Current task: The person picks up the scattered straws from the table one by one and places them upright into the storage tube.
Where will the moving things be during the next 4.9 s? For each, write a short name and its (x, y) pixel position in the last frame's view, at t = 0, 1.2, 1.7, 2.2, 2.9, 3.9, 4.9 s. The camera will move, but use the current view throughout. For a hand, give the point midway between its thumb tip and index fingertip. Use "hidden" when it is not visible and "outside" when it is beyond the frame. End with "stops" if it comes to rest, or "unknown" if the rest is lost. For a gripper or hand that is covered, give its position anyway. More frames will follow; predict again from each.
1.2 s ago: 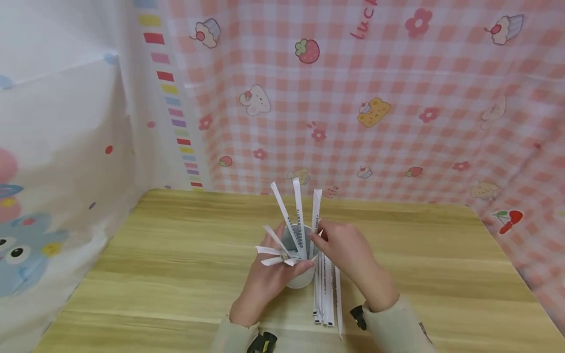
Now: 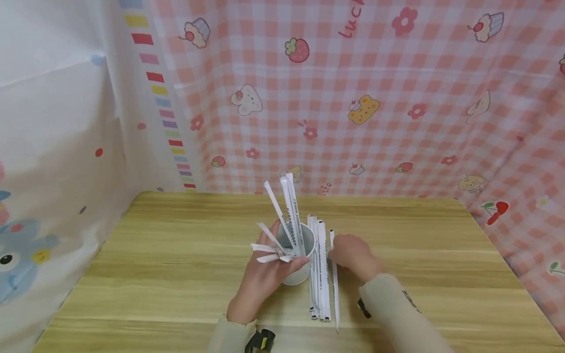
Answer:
white paper-wrapped straw: (335, 280) (335, 189) (312, 213) (311, 232) hidden hidden hidden
white paper-wrapped straw: hidden hidden hidden hidden (326, 271) (329, 271) (338, 243)
right hand: (332, 254) (331, 182) (312, 196) (306, 218) (321, 229) (324, 247) (330, 220)

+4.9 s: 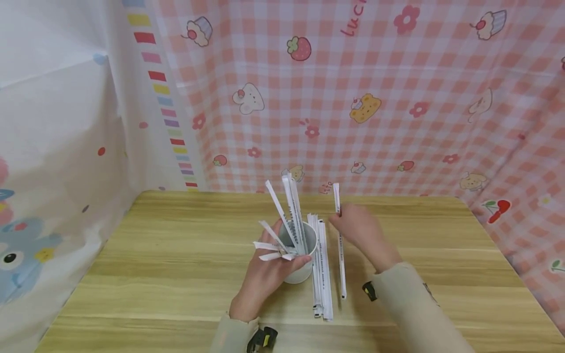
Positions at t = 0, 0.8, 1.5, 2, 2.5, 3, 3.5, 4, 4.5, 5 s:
white paper-wrapped straw: (340, 241) (321, 185) (309, 222) (302, 214) stops
white paper-wrapped straw: hidden hidden hidden hidden hidden (327, 270) (331, 270) (337, 270) (341, 243) (336, 193)
right hand: (332, 219) (324, 176) (311, 211) (309, 216) (325, 220) (326, 245) (326, 248) (328, 246) (332, 221) (329, 182)

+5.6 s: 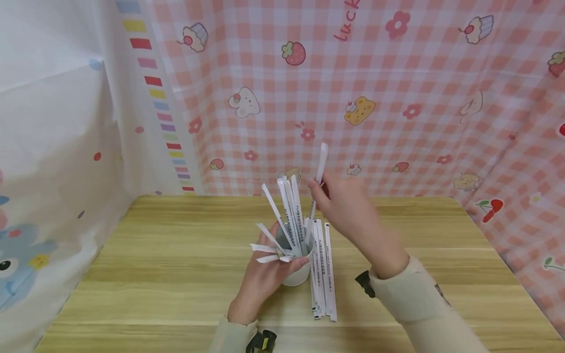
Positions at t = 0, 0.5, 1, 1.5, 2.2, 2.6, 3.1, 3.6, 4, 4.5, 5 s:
white paper-wrapped straw: (314, 200) (309, 221) (308, 226) hidden hidden hidden hidden hidden hidden hidden hidden
white paper-wrapped straw: (330, 272) (330, 272) (330, 272) (330, 272) (330, 272) (330, 271) (339, 276) (341, 272) (339, 234) (333, 189) (304, 209)
right hand: (310, 188) (305, 211) (303, 220) (314, 222) (327, 251) (328, 251) (329, 254) (333, 248) (335, 220) (331, 188) (307, 205)

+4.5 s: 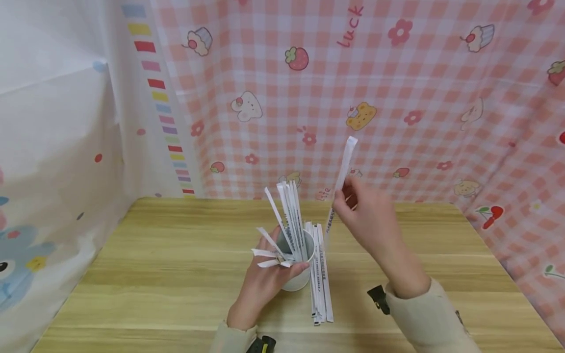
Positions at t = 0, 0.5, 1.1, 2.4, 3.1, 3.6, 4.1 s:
white paper-wrapped straw: (337, 193) (308, 213) (304, 230) hidden hidden hidden hidden
white paper-wrapped straw: hidden hidden hidden (325, 273) (329, 273) (328, 270) (334, 253)
right hand: (333, 193) (309, 209) (304, 227) (323, 242) (325, 259) (327, 256) (331, 238)

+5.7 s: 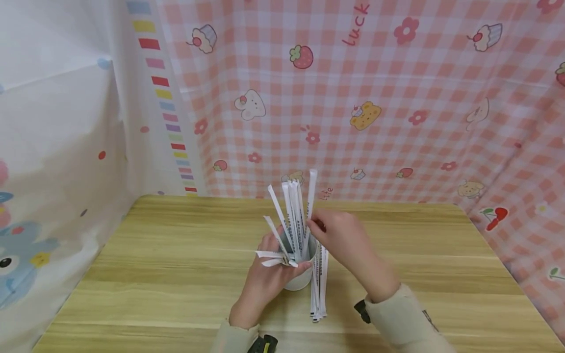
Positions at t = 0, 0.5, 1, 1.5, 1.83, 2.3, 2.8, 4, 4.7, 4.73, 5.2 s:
white paper-wrapped straw: hidden hidden hidden (325, 272) (325, 272) (329, 272) (335, 275) (332, 221) (314, 208) (315, 206) (313, 214)
right hand: (307, 222) (306, 232) (315, 227) (328, 245) (326, 258) (326, 263) (332, 267) (328, 222) (312, 214) stops

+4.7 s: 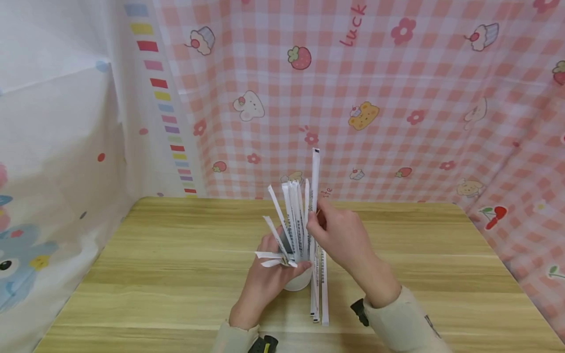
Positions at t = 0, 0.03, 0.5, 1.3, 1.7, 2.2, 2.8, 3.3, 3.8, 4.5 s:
white paper-wrapped straw: (313, 208) (314, 206) (312, 214) (308, 225) (302, 221) stops
white paper-wrapped straw: (325, 277) (325, 277) (325, 277) (325, 277) (325, 277) (325, 277) (325, 277) (327, 275) (334, 282) (339, 264)
right hand: (311, 214) (312, 213) (309, 216) (304, 233) (313, 230) (323, 238) (323, 258) (325, 265) (328, 270) (331, 250)

